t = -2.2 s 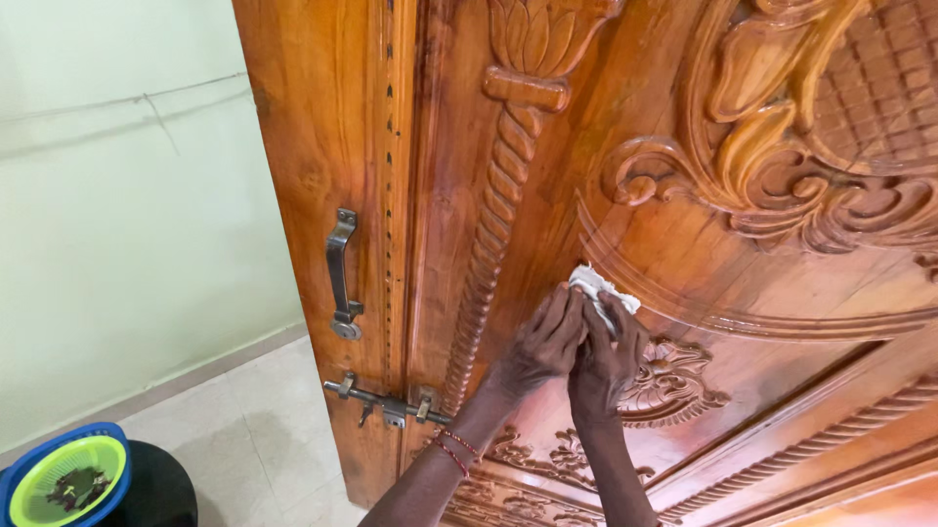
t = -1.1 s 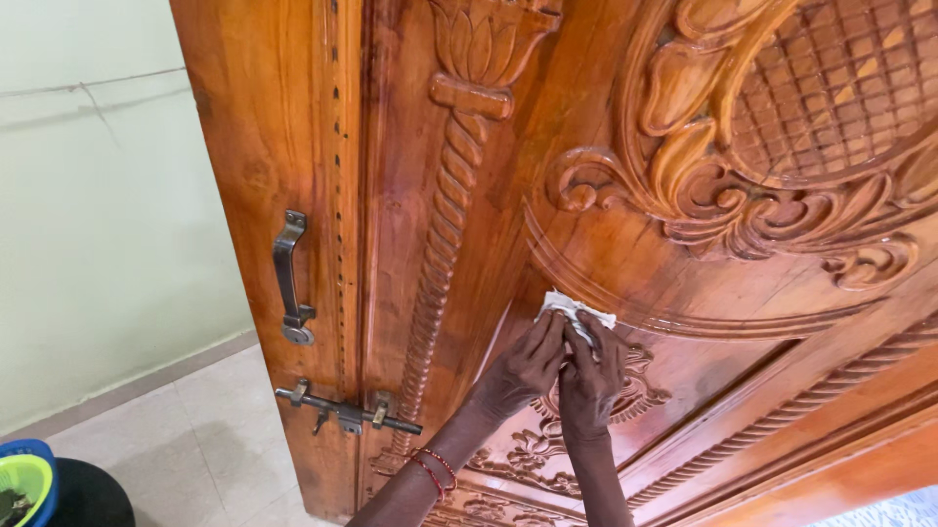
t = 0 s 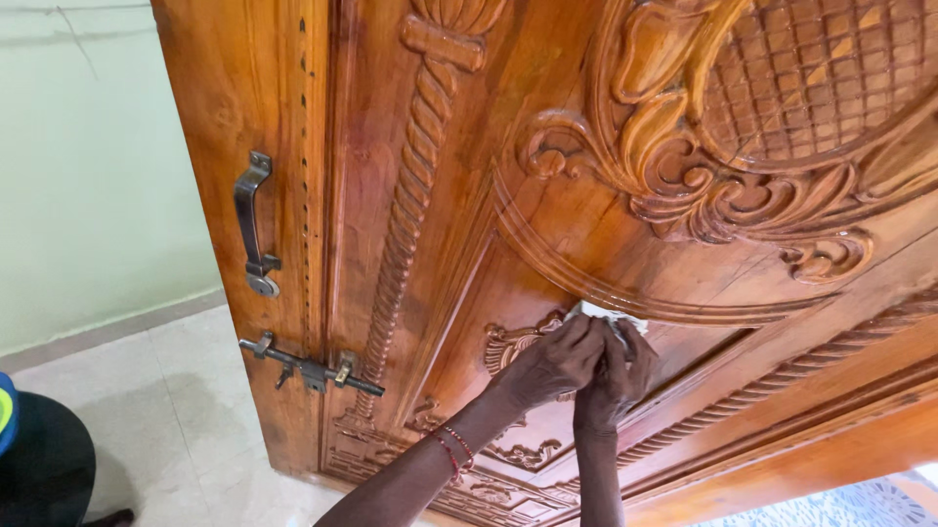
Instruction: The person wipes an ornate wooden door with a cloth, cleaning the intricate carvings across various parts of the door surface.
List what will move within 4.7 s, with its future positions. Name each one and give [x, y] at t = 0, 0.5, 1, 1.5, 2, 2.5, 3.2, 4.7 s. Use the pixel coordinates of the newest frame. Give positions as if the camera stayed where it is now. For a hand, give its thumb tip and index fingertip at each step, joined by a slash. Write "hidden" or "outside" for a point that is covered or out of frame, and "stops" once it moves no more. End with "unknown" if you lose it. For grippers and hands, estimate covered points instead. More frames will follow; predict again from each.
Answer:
white cleaning rag: [608, 316] [639, 350] [643, 357] [660, 342] [638, 332] [628, 331] [626, 323] [555, 334]
left hand: [581, 356]/[591, 331] [612, 381]/[623, 359] [619, 380]/[634, 366] [631, 371]/[642, 359] [620, 364]/[631, 344] [600, 361]/[614, 346] [611, 352]/[622, 326] [535, 363]/[543, 343]
right hand: [598, 337]/[608, 324] [614, 371]/[632, 360] [622, 369]/[643, 361] [641, 359]/[659, 354] [615, 354]/[632, 345] [605, 356]/[622, 343] [610, 344]/[634, 331] [541, 354]/[559, 340]

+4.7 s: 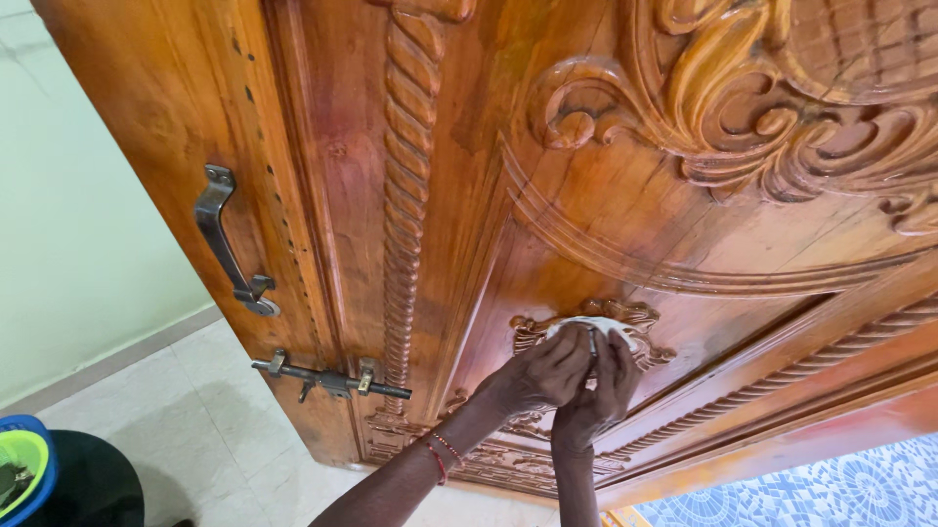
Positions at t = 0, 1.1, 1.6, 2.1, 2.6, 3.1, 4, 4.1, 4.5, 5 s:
white cleaning rag: [594, 328] [525, 301] [535, 307] [531, 311] [527, 306] [533, 303] [538, 331] [544, 321] [545, 342] [581, 326]
left hand: [573, 366]/[580, 342] [513, 331]/[514, 305] [520, 334]/[520, 311] [523, 334]/[519, 314] [518, 334]/[519, 313] [518, 333]/[516, 321] [513, 370]/[516, 346] [525, 358]/[527, 336] [521, 370]/[524, 357] [555, 368]/[559, 343]
right hand: [580, 353]/[600, 335] [517, 323]/[522, 302] [524, 330]/[526, 308] [516, 330]/[524, 311] [516, 326]/[525, 305] [524, 320]/[520, 305] [532, 353]/[529, 337] [528, 342]/[536, 329] [534, 361]/[537, 352] [562, 349]/[570, 331]

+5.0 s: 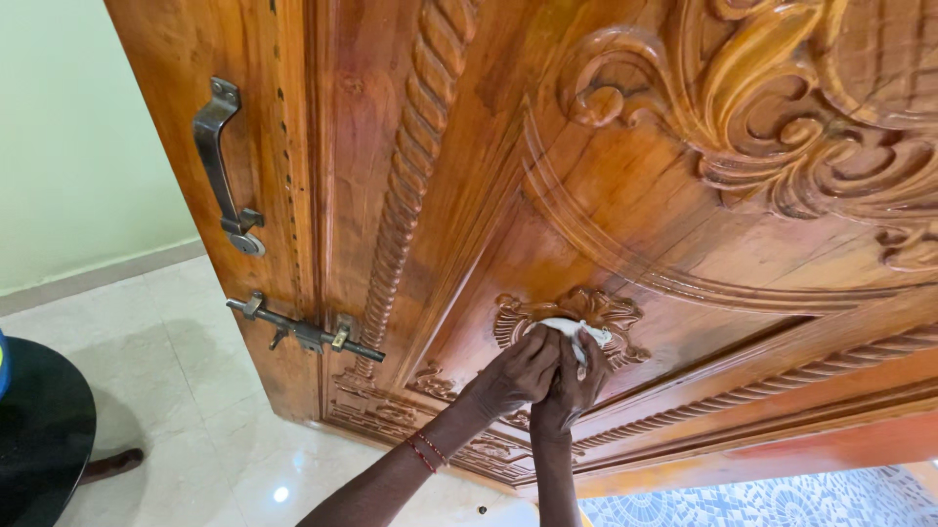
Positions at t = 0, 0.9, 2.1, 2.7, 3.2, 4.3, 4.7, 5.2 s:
white cleaning rag: [575, 331] [603, 353] [582, 342] [574, 347] [585, 348] [525, 315] [502, 337] [505, 358]
left hand: [542, 367]/[550, 344] [576, 378]/[576, 365] [556, 369]/[563, 352] [546, 367]/[552, 351] [551, 364]/[561, 348] [499, 348]/[503, 326] [475, 355]/[481, 336] [482, 374]/[489, 358]
right hand: [552, 350]/[564, 333] [575, 362]/[597, 361] [562, 355]/[584, 350] [558, 357]/[575, 356] [563, 353]/[571, 350] [512, 339]/[522, 329] [491, 350]/[499, 344] [502, 375]/[506, 369]

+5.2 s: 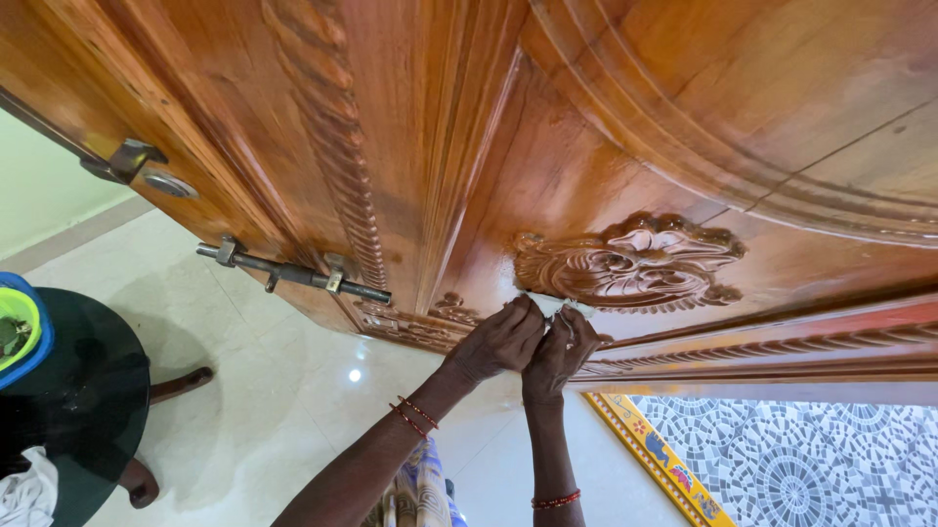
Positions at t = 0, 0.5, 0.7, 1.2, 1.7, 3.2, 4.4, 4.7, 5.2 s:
white cleaning rag: [553, 306] [705, 313] [668, 321] [588, 329] [716, 276] [686, 238] [592, 197] [562, 219] [621, 235]
left hand: [523, 330]/[532, 311] [668, 333]/[697, 323] [632, 338]/[658, 334] [564, 357]/[577, 340] [663, 320]/[685, 287] [629, 301]/[645, 252] [552, 260]/[561, 214] [524, 273]/[539, 244] [570, 292]/[582, 258]
right hand: [549, 323]/[554, 318] [678, 305]/[683, 304] [657, 314]/[655, 312] [563, 343]/[591, 333] [688, 291]/[716, 278] [666, 265]/[684, 250] [570, 231]/[606, 209] [538, 256]/[565, 234] [577, 256]/[611, 245]

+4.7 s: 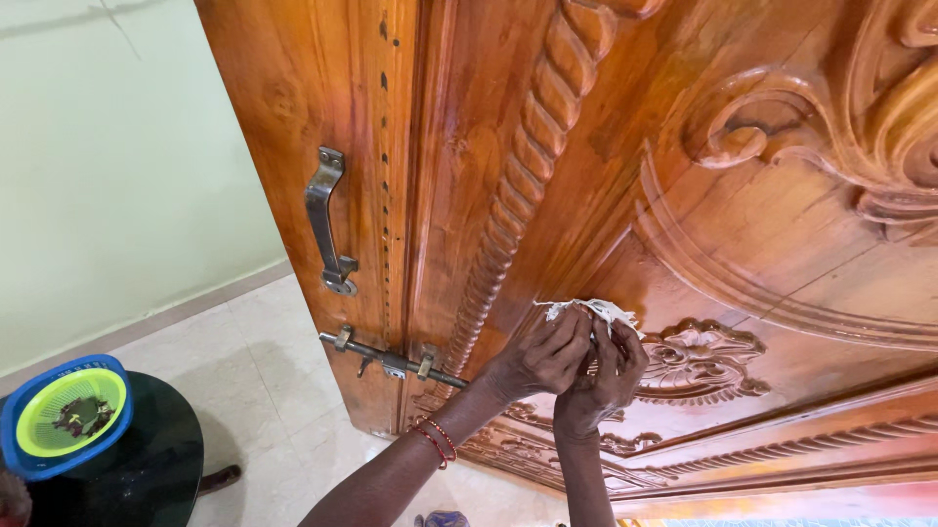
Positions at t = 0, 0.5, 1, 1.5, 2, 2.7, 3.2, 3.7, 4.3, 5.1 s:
white cleaning rag: [598, 310] [638, 321] [575, 337] [564, 337] [548, 343] [543, 360] [542, 365] [546, 362] [631, 309] [728, 334]
left hand: [572, 346]/[583, 326] [605, 359]/[613, 336] [540, 370]/[547, 349] [546, 365]/[551, 347] [533, 380]/[539, 361] [527, 391]/[529, 377] [530, 397]/[531, 386] [530, 393]/[529, 379] [604, 346]/[603, 319] [695, 375]/[711, 349]
right hand: [583, 335]/[601, 320] [610, 334]/[632, 327] [549, 350]/[562, 341] [546, 355]/[566, 344] [532, 363]/[554, 355] [528, 377]/[546, 368] [527, 384]/[547, 376] [535, 379]/[551, 372] [601, 325]/[614, 315] [714, 355]/[722, 343]

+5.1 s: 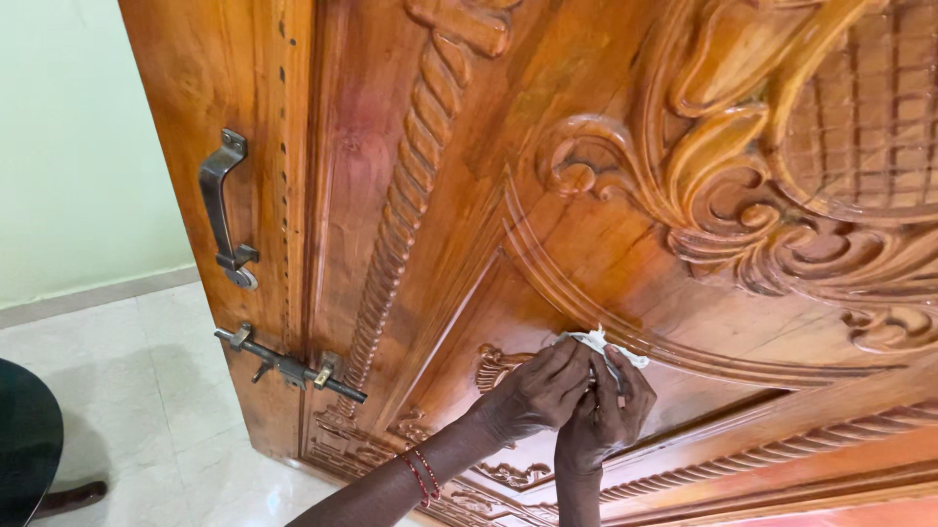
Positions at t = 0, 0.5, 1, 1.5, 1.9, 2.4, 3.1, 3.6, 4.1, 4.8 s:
white cleaning rag: [602, 347] [658, 389] [647, 382] [661, 377] [679, 376] [650, 372] [678, 386] [645, 405] [612, 408] [607, 412]
left hand: [573, 383]/[585, 359] [628, 422]/[638, 398] [628, 411]/[637, 395] [632, 413]/[640, 392] [644, 410]/[648, 387] [622, 407]/[629, 385] [645, 403]/[661, 385] [627, 432]/[630, 418] [601, 433]/[604, 422] [569, 438]/[576, 424]
right hand: [591, 367]/[598, 355] [631, 404]/[649, 396] [626, 400]/[641, 391] [634, 395]/[654, 390] [648, 392]/[670, 387] [618, 396]/[639, 391] [652, 396]/[665, 394] [628, 412]/[639, 413] [607, 426]/[612, 421] [575, 413]/[596, 417]

